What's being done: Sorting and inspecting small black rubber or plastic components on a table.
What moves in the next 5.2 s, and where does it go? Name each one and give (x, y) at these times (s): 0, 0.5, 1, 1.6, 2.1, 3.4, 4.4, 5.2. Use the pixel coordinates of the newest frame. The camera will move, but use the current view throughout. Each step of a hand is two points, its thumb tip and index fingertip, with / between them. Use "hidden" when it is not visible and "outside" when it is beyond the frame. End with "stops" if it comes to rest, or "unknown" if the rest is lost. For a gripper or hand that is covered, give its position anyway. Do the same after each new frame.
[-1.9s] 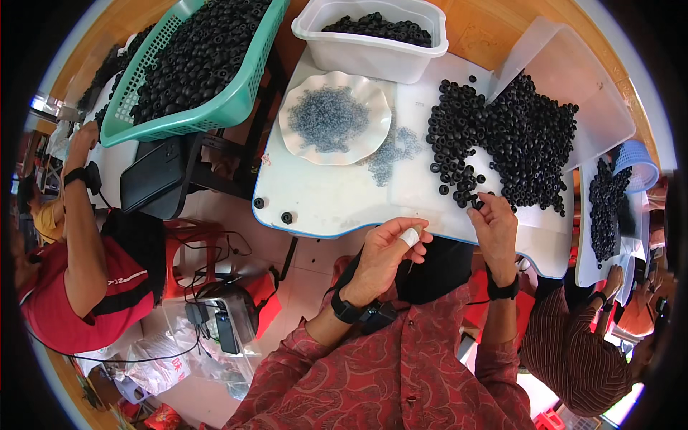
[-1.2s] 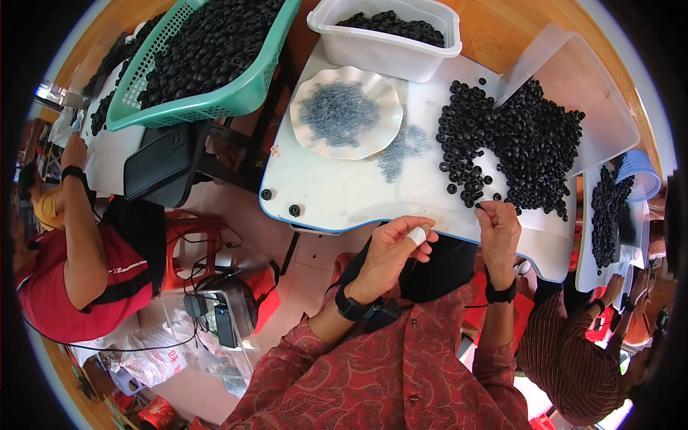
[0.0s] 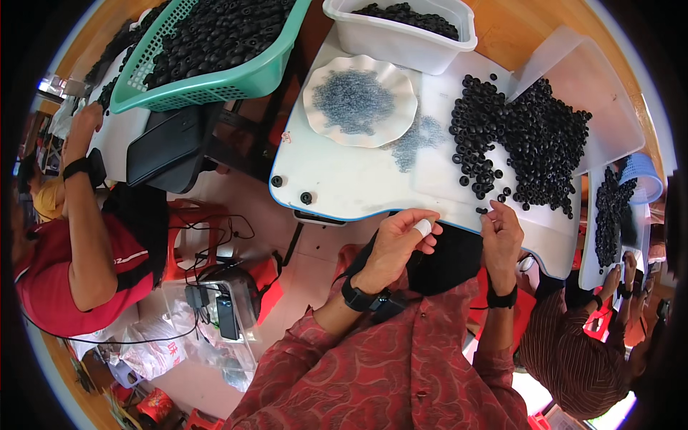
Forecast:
black round wheel-shaped part: (464, 181) (464, 181) (464, 181) (457, 191) (433, 212) (413, 205) (419, 206) (428, 213)
tiny translucent washer: hidden hidden hidden hidden hidden (436, 157) (437, 194) (432, 209)
left hand: (429, 223)/(437, 216) (429, 225)/(438, 218) (431, 224)/(440, 217) (429, 219)/(439, 212) (424, 215)/(432, 200) (407, 207)/(415, 192) (408, 206)/(421, 193) (419, 211)/(429, 199)
right hand: (488, 219)/(493, 206) (488, 225)/(491, 215) (470, 195)/(474, 183) (457, 199)/(463, 192) (439, 219)/(438, 206) (442, 161)/(442, 152) (445, 197)/(443, 191) (442, 217)/(444, 197)

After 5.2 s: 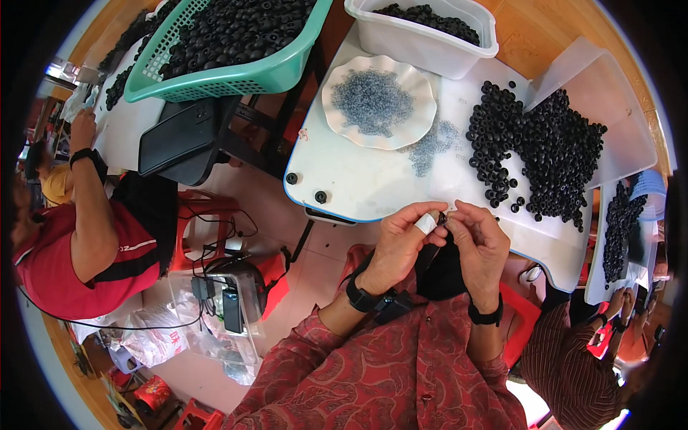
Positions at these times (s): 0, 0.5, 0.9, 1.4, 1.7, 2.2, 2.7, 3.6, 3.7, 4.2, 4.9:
black round wheel-shaped part: (442, 218) (443, 224) (441, 223) (448, 226) (453, 231) (452, 231) (452, 230) (469, 229) stops
small black plastic cap: hidden hidden hidden (491, 226) (491, 226) (489, 228) (486, 226) (483, 229) (482, 230) (477, 228) (475, 230)
left hand: (433, 216)/(444, 205) (435, 222)/(448, 214) (431, 219)/(445, 209) (438, 226)/(450, 217) (444, 232)/(455, 220) (442, 230)/(454, 219) (443, 229)/(456, 219) (457, 228)/(471, 218) stops
right hand: (455, 223)/(459, 204) (452, 229)/(457, 207) (456, 233)/(457, 220) (458, 239)/(457, 232) (465, 242)/(464, 236) (494, 234)/(495, 228) (487, 233)/(487, 218) (484, 236)/(483, 225) (481, 236)/(483, 226) (475, 237)/(479, 228) (472, 236)/(479, 229)

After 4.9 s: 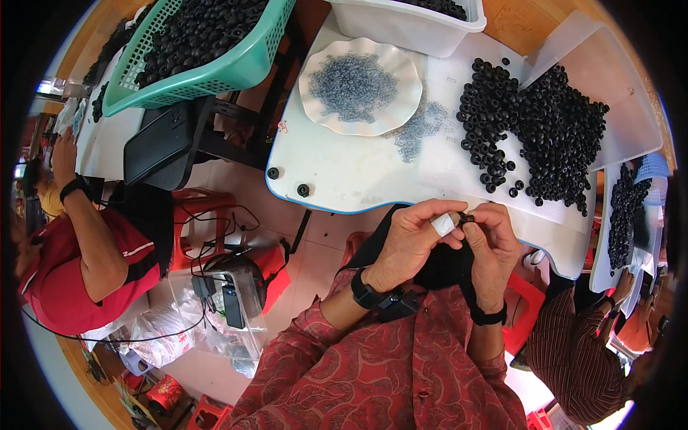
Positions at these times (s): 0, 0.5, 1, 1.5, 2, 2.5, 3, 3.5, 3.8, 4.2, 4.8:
black round wheel-shaped part: (461, 218) (460, 219) (458, 218) (458, 220) (458, 220) hidden hidden hidden (445, 216) (452, 225) (457, 226)
left hand: (451, 219)/(461, 204) (451, 220)/(461, 207) (447, 220)/(458, 205) (448, 220)/(460, 208) (447, 216)/(456, 204) (452, 223)/(456, 209) (451, 223)/(457, 209) (445, 215)/(454, 205) (435, 213)/(448, 205) (444, 229)/(456, 219) (449, 226)/(462, 218)
right hand: (467, 225)/(473, 217) (465, 226)/(472, 219) (465, 225)/(473, 217) (463, 228)/(470, 221) (458, 227)/(465, 220) (451, 229)/(458, 222) (451, 229)/(458, 222) (464, 226)/(466, 213) (459, 228)/(460, 210) (420, 239)/(452, 202) (429, 228)/(453, 197)

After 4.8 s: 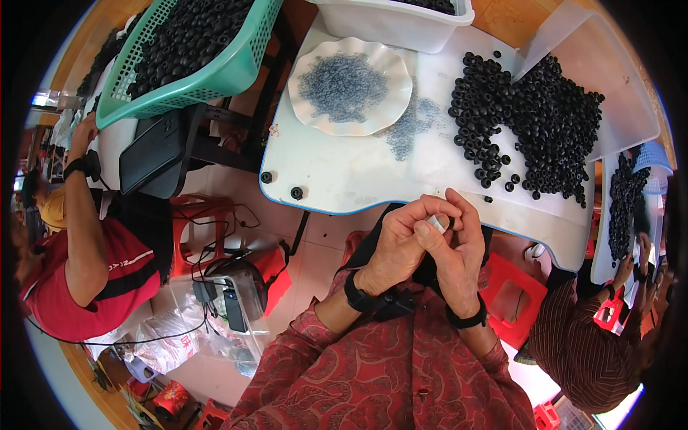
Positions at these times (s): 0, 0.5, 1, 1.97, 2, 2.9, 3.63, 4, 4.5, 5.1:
black round wheel-shaped part: (451, 223) (448, 220) (445, 218) (440, 212) (440, 212) (447, 210) hidden hidden (441, 213) (444, 219)
left hand: (444, 223)/(456, 215) (443, 223)/(455, 215) (437, 214)/(451, 206) (426, 212)/(443, 201) (425, 213)/(442, 202) (437, 212)/(449, 199) (439, 213)/(451, 200) (438, 212)/(452, 201) (426, 211)/(445, 198) (429, 220)/(448, 209)
right hand: (423, 226)/(447, 193) (424, 223)/(446, 194) (421, 221)/(448, 193) (447, 232)/(453, 218) (448, 233)/(454, 218) (445, 224)/(451, 215) (445, 225)/(450, 212) (443, 225)/(448, 213) (435, 237)/(462, 205) (436, 238)/(463, 203)

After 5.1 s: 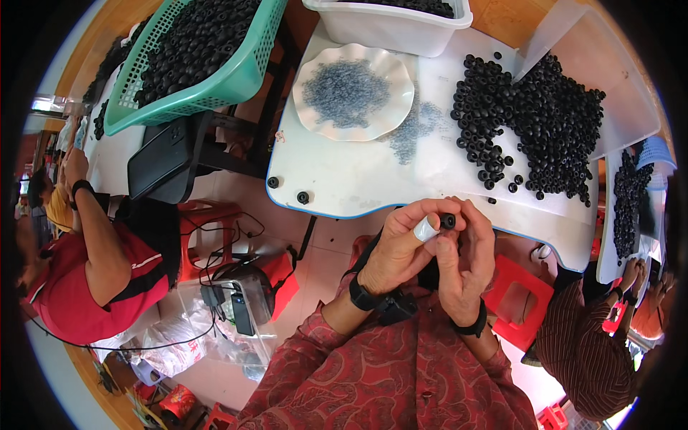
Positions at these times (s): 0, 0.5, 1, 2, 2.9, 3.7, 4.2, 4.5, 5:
black round wheel-shaped part: (447, 220) (450, 223) (450, 218) (452, 222) (463, 232) (452, 219) hidden hidden hidden
left hand: (432, 222)/(451, 211) (434, 219)/(453, 201) (442, 219)/(454, 201) (441, 227)/(457, 208) (452, 236)/(464, 225) (439, 222)/(454, 208) (445, 221)/(457, 205) (449, 221)/(459, 204) (451, 217)/(459, 203)
right hand: (440, 240)/(465, 204) (457, 236)/(468, 215) (451, 228)/(458, 213) (440, 241)/(464, 203) (433, 230)/(454, 204) (450, 231)/(470, 199) (453, 228)/(460, 216) (456, 228)/(461, 217) (459, 227)/(471, 206)

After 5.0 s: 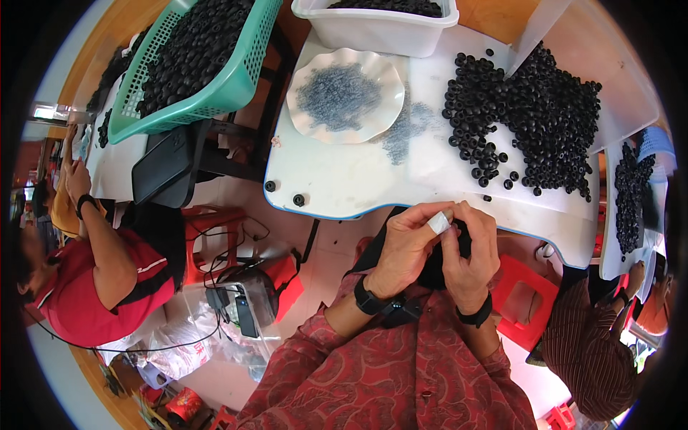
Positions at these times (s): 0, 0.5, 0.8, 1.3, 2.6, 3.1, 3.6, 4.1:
left hand: (444, 216)/(452, 201) (440, 222)/(449, 204) (434, 214)/(440, 197) (434, 219)/(443, 200) (419, 177)/(428, 163) (416, 179)/(427, 165) (386, 194)/(395, 178) (411, 170)/(421, 155)
right hand: (453, 226)/(463, 204) (453, 223)/(455, 209) (452, 219)/(452, 207) (456, 217)/(453, 206) (438, 184)/(435, 176) (433, 185)/(433, 179) (404, 199)/(403, 192) (432, 173)/(432, 169)

